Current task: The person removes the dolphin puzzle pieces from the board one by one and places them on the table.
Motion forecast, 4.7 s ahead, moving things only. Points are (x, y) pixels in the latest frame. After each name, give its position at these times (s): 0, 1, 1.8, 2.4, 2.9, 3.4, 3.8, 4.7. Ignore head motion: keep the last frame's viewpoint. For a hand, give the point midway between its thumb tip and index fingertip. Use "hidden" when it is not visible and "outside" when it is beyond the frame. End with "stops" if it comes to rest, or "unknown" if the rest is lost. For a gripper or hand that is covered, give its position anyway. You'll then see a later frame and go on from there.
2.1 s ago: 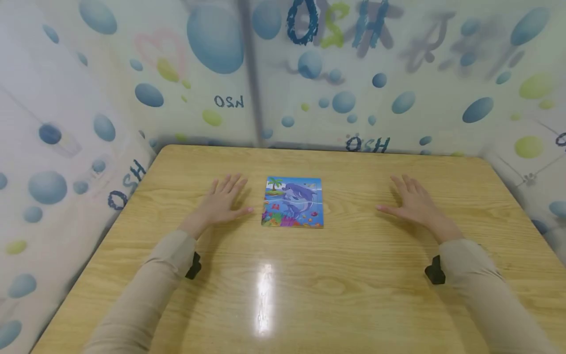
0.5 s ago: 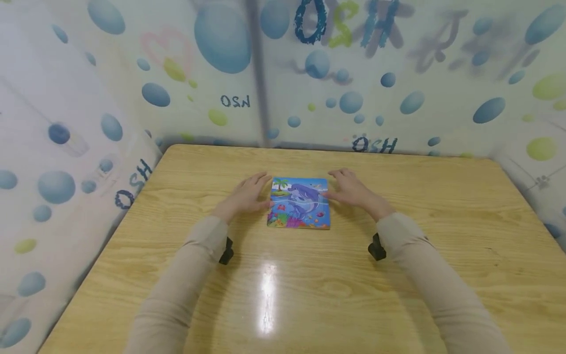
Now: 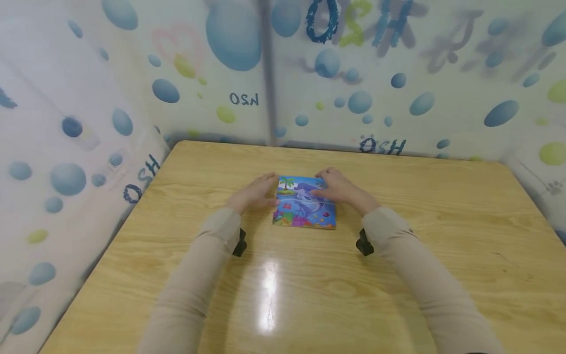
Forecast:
palm tree puzzle piece: (287, 184) (286, 184) (287, 183) (288, 183) (290, 181) (303, 181) (312, 182) (336, 182)
right hand: (308, 184) (283, 187) (284, 187) (282, 185) (287, 179) (302, 179) (311, 179) (334, 179)

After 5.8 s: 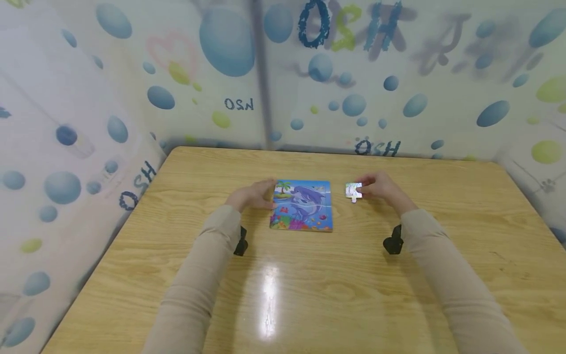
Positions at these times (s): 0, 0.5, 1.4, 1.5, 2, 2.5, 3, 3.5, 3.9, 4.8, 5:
right hand: (352, 187) (351, 187) (347, 177) (341, 176) (311, 180) (295, 188) (294, 190) (293, 188) (297, 187) (305, 182) (312, 180)

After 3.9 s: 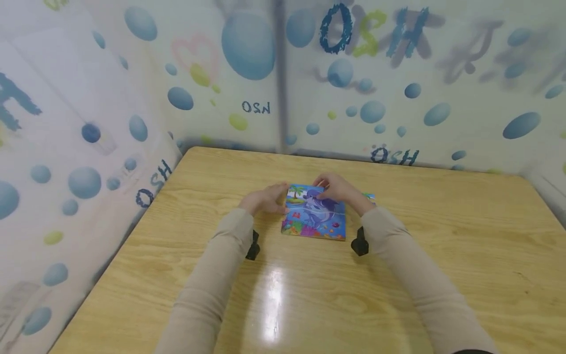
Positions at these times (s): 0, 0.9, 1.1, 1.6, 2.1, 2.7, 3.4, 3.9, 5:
dolphin back puzzle piece: (315, 193) (320, 189) (327, 188) (344, 188) (361, 192) (393, 197) (400, 200) stops
right hand: (311, 192) (319, 187) (327, 186) (344, 186) (360, 187) (392, 192) (401, 197) (401, 198) (400, 189)

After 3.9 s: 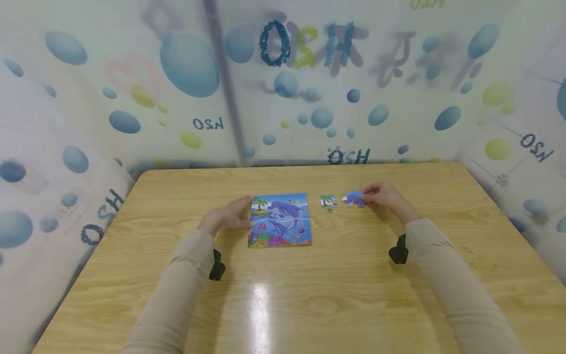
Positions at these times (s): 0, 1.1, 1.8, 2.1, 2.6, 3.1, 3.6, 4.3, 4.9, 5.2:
right hand: (357, 196) (356, 188) (325, 185) (306, 191) (292, 201) (289, 205) (290, 205) (289, 204) (292, 196) (298, 194)

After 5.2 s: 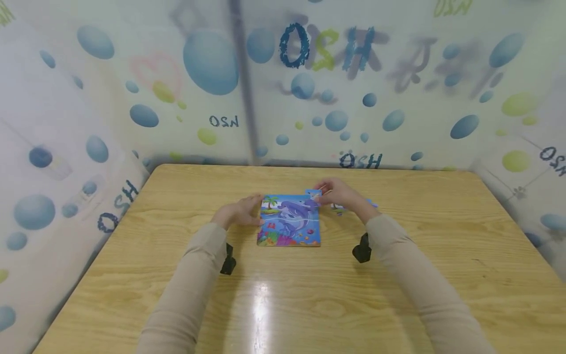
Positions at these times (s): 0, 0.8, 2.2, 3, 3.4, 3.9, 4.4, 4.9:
blue sky corner puzzle piece: (314, 197) (346, 196) (389, 205) stops
right hand: (310, 195) (343, 192) (388, 202) (388, 201) (380, 194) (356, 193) (329, 193) (301, 197)

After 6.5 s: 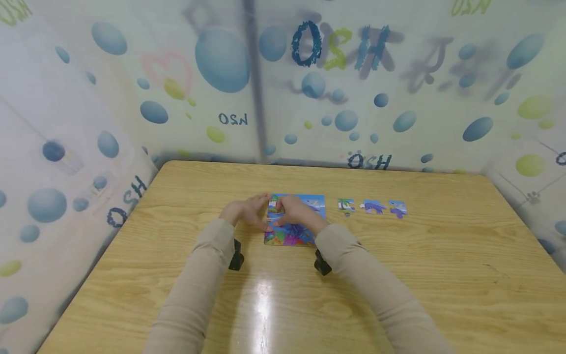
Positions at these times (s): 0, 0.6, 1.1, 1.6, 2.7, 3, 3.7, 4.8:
blue water puzzle piece: (275, 219) (276, 217) (281, 216) (305, 214) (349, 224) (348, 226) (349, 226) (343, 229)
right hand: (270, 217) (274, 214) (278, 210) (303, 210) (348, 220) (349, 221) (352, 221) (294, 209)

